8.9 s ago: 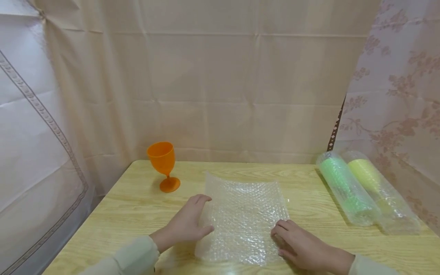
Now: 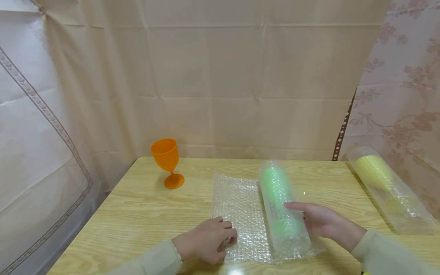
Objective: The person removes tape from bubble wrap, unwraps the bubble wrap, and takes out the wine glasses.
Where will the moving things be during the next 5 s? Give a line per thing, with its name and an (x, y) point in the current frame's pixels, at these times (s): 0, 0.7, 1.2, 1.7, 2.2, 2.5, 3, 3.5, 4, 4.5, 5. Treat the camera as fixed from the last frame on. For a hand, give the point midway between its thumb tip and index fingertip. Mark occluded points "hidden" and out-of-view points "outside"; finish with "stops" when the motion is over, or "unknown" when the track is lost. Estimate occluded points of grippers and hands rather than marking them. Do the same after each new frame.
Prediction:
green plastic wine glass: (280, 202) (261, 206) (259, 206) (258, 207) (258, 207) (258, 207) (259, 208) (258, 208) stops
clear bubble wrap sheet: (283, 210) (263, 214) (260, 214) (260, 215) (260, 215) (260, 216) (261, 217) (260, 218) (260, 217) (259, 217) (263, 215)
left hand: (229, 248) (229, 248) (236, 237) (254, 215) stops
right hand: (287, 206) (265, 213) (262, 214) (261, 214) (262, 215) (269, 197) (248, 185) (247, 184) (249, 181) (250, 176) (276, 169)

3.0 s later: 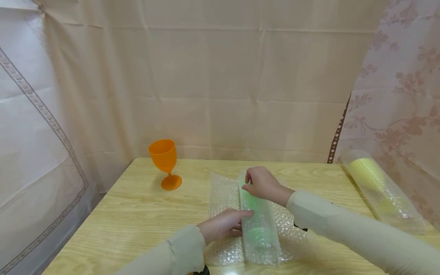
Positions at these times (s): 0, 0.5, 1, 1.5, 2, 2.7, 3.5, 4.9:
clear bubble wrap sheet: (258, 218) (258, 218) (258, 218) (257, 217) (260, 216) (269, 217) stops
right hand: (246, 186) (245, 184) (247, 182) (248, 176) (273, 170) (305, 191) (288, 198) (283, 240)

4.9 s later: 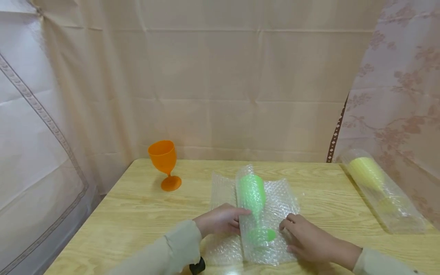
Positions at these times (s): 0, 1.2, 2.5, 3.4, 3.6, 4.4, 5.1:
clear bubble wrap sheet: (266, 218) (262, 220) (252, 220) stops
left hand: (252, 217) (242, 221) (226, 227) (242, 180) (244, 181) (253, 180) (261, 181)

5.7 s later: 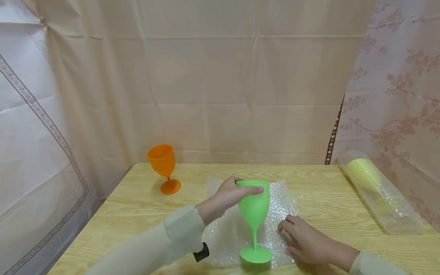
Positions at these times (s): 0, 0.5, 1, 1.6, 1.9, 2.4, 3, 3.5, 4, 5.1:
green plastic wine glass: (254, 215) (250, 217) (211, 185) (190, 171) stops
clear bubble wrap sheet: (249, 225) (249, 225) (249, 225) (249, 225) (249, 225) (249, 225) (249, 221) (253, 222) (255, 223) (258, 220)
left hand: (255, 187) (249, 190) (209, 167) (187, 157) (188, 156) (190, 160) (191, 187) (219, 213) (234, 241) (234, 243)
right hand: (282, 241) (282, 241) (281, 242) (281, 243) (281, 242) (281, 242) (282, 242) (285, 242) (286, 243) (294, 229)

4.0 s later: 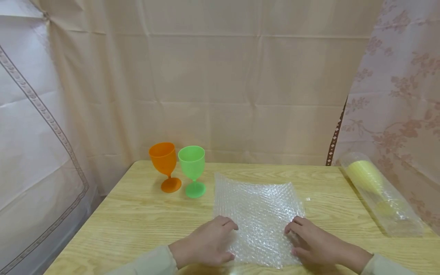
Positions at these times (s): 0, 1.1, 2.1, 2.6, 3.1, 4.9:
bubble-wrapped yellow wine glass: (378, 194) (378, 194) (378, 193) (379, 193) hidden (350, 193)
right hand: (287, 244) (295, 229) (369, 187) (383, 174) unknown

